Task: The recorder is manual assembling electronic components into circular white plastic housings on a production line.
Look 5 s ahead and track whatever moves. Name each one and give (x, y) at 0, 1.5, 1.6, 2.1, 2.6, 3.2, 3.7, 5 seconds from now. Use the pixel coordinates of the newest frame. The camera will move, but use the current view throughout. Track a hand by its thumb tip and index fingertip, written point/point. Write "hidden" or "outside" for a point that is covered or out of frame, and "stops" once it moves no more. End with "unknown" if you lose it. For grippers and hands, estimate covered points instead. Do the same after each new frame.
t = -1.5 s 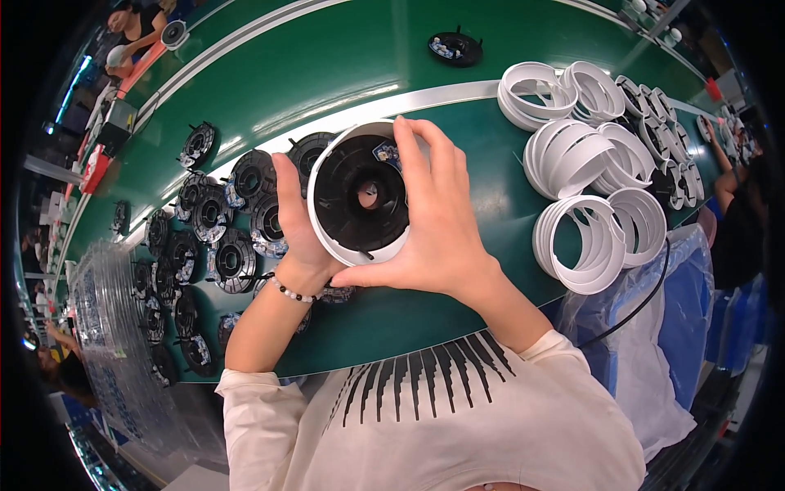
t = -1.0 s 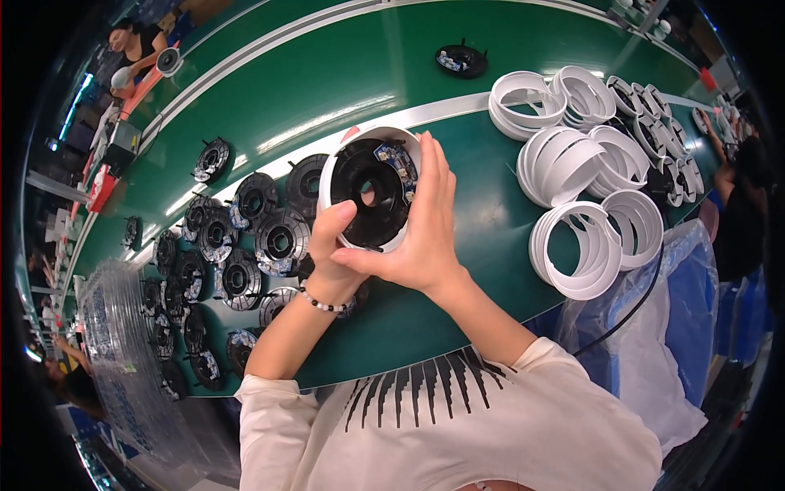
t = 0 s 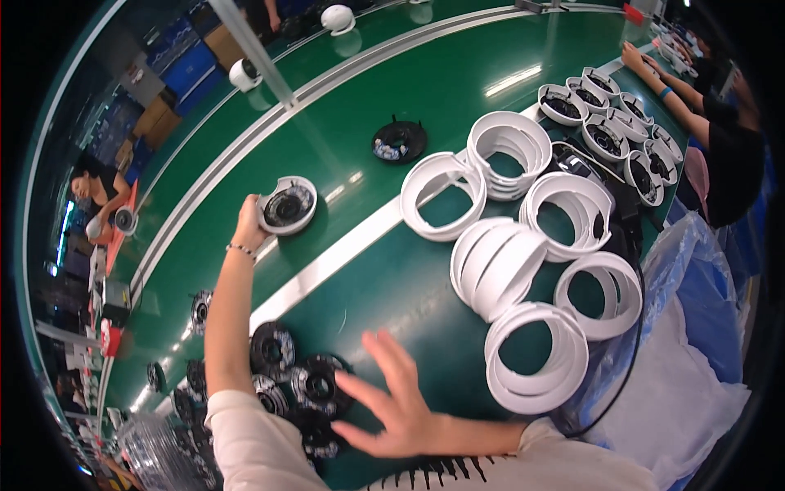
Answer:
white plastic ring housing: (287, 205) (266, 251) stops
black disc with circuit board: (287, 205) (266, 251) stops
black disc with circuit board: (399, 141) (234, 297) (234, 299) (202, 354) (179, 309) (220, 294) (242, 311) (280, 438)
white plastic ring housing: (536, 356) (536, 356) (536, 356) (536, 356) (536, 356) (540, 355) (399, 396) (259, 466)
left hand: (258, 193)/(270, 196) (215, 327)/(206, 294) (213, 332)/(201, 294) (198, 383)/(178, 351) (170, 335)/(165, 309) (205, 321)/(206, 296) (240, 331)/(229, 303) (247, 421)/(268, 397)

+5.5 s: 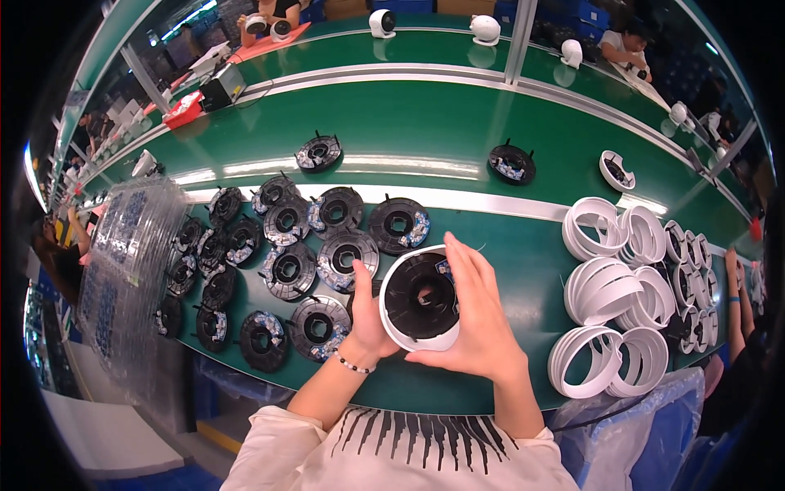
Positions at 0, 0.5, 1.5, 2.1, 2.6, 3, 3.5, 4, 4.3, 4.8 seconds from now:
black disc with circuit board: (423, 296) (431, 304) (496, 127) stops
white plastic ring housing: (423, 298) (437, 303) (496, 127) stops
black disc with circuit board: (512, 163) (512, 163) (512, 163) (556, 154) (408, 177) (428, 181) (486, 234) (474, 262) (474, 270) (484, 282)
white plastic ring housing: (587, 361) (587, 361) (585, 356) (576, 350) (486, 338) (474, 335) (500, 257) (473, 268) (474, 276) (487, 288)
left hand: (354, 260)/(430, 255) (426, 293)/(455, 259) (519, 124)/(525, 110) (562, 163)/(562, 149) (482, 160)/(489, 150) (426, 191)/(430, 165) (465, 289)/(486, 236) (459, 200)/(494, 229) (468, 209)/(493, 244) (483, 220)/(502, 242)
right hand: (418, 351)/(455, 243) (418, 336)/(481, 253) (542, 374)/(559, 370) (570, 370)/(584, 360) (485, 339)/(505, 312) (457, 375)/(501, 305) (467, 297)/(551, 236) (442, 322)/(531, 232) (457, 333)/(522, 226) (476, 359)/(537, 230)

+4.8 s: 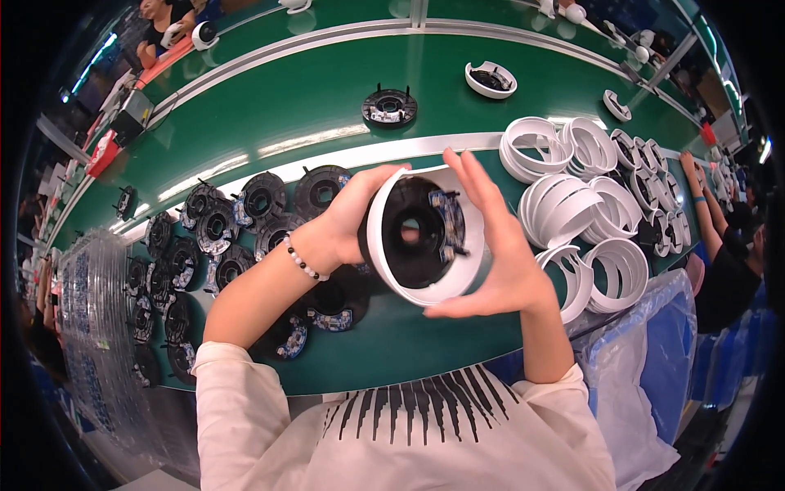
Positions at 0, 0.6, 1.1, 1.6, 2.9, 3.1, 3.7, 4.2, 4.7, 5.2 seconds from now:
black disc with circuit board: (412, 231) (354, 321) (357, 298) (364, 295) (443, 96) stops
white plastic ring housing: (426, 236) (391, 301) (358, 298) (366, 298) (443, 96) stops
black disc with circuit board: (389, 108) (389, 108) (389, 108) (389, 108) (389, 108) (505, 92) (401, 150) (350, 256) (343, 310) (328, 302)
white plastic ring housing: (564, 282) (564, 282) (564, 282) (564, 282) (558, 288) (561, 296) (471, 284) (467, 282) (343, 305) (340, 297)
left hand: (407, 164)/(434, 182) (335, 252)/(405, 270) (317, 259)/(374, 239) (297, 252)/(375, 241) (430, 71)/(429, 47) (474, 90)/(469, 76) (366, 164)/(367, 139) (339, 286)/(318, 257) (294, 284)/(350, 266) (308, 282)/(346, 264)
right hand: (437, 316)/(466, 158) (413, 369)/(430, 226) (374, 368)/(410, 234) (397, 353)/(388, 231) (524, 312)/(534, 305) (521, 329)/(535, 319) (442, 330)/(467, 255) (448, 315)/(507, 243) (359, 361)/(375, 247) (375, 361)/(379, 226)

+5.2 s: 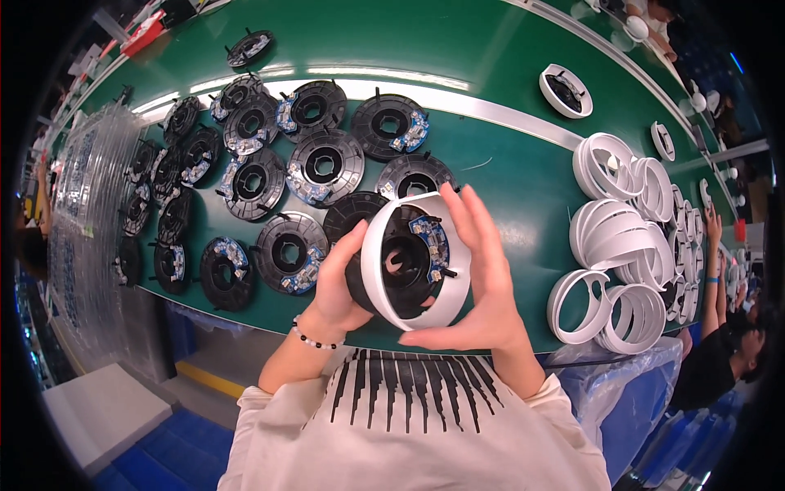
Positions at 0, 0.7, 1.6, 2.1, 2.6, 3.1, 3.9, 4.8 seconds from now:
black disc with circuit board: (397, 263) (403, 253) (467, 46) (652, 104) stops
white plastic ring housing: (417, 261) (404, 256) (471, 47) (652, 104) stops
black disc with circuit board: (416, 180) (416, 180) (416, 180) (416, 180) (462, 148) (449, 163) (454, 162) (379, 259)
white plastic ring housing: (580, 306) (580, 306) (578, 306) (576, 303) (496, 292) (496, 286) (494, 213) (391, 267)
left hand: (355, 221)/(407, 215) (348, 230)/(405, 206) (433, 20)/(428, 27) (432, 146)/(460, 124) (449, 128)/(462, 109) (422, 153)/(433, 121) (434, 165)/(442, 128) (326, 180)/(392, 178)
right hand: (410, 337)/(468, 188) (389, 322)/(437, 194) (539, 318)/(552, 313) (552, 317)/(563, 320) (449, 329)/(463, 307) (464, 314)/(535, 258) (443, 277)/(566, 186) (360, 311)/(467, 176)

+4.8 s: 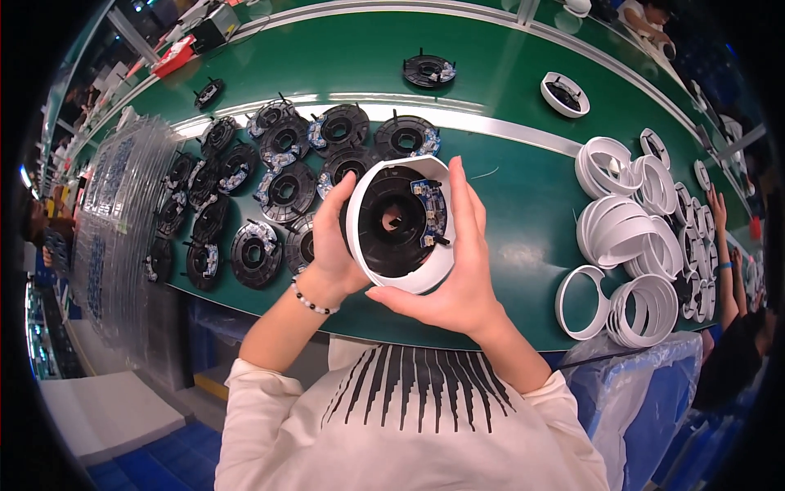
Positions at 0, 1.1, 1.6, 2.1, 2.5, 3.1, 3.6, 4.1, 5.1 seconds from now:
black disc with circuit board: (394, 221) (422, 95) (434, 56) stops
white plastic ring housing: (402, 226) (425, 93) (435, 55) stops
black disc with circuit board: (428, 70) (428, 70) (428, 70) (516, 77) (520, 127) (416, 230) (416, 236) (418, 227) (418, 67)
white plastic ring housing: (583, 302) (583, 302) (557, 285) (499, 267) (547, 232) (430, 235) (417, 244) (424, 232) (410, 67)
left hand: (353, 175)/(405, 171) (386, 72)/(405, 81) (404, 34)/(385, 16) (498, 83)/(496, 64) (480, 130)/(478, 115) (359, 204)/(421, 192) (366, 197)/(427, 191) (385, 217)/(425, 197) (391, 48)/(382, 54)
right hand: (379, 287)/(464, 163) (544, 286)/(570, 268) (536, 312)/(537, 311) (473, 310)/(519, 240) (543, 260)/(592, 214) (404, 279)/(485, 181) (399, 291)/(461, 192) (393, 273)/(466, 184) (598, 259)/(609, 263)

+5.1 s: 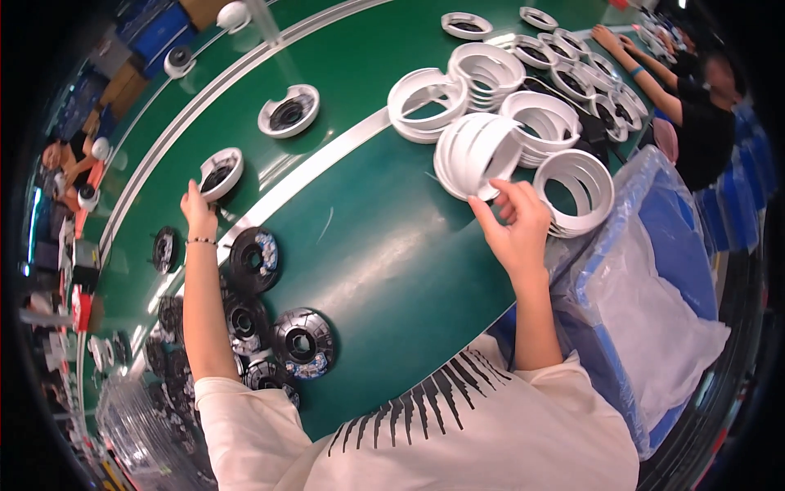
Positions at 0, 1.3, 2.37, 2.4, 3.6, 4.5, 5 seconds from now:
black disc with circuit board: (220, 176) (303, 100) stops
white plastic ring housing: (220, 174) (303, 100) stops
black disc with circuit board: (166, 249) (249, 313) (280, 366) (279, 367) (268, 212) (189, 188) (189, 188)
white plastic ring housing: (491, 156) (313, 304) (267, 377) (266, 378) (269, 212) (189, 186) (189, 186)
black disc with circuit board: (254, 259) (254, 259) (254, 259) (254, 259) (254, 259) (250, 257) (236, 284)
white plastic ring housing: hidden (475, 157) (475, 157) (475, 157) (475, 157) (396, 245) (382, 238)
left hand: (193, 178)/(195, 183) (256, 334)/(226, 311) (245, 338)/(293, 296) (243, 340)/(293, 296) (235, 191)/(256, 184) (240, 251)/(222, 230) (238, 293)/(228, 273)
right hand: (480, 202)/(495, 194) (351, 349)/(361, 221) (340, 380)/(289, 292) (341, 381)/(287, 291) (423, 198)/(443, 172) (419, 294)/(414, 281) (377, 287)/(392, 188)

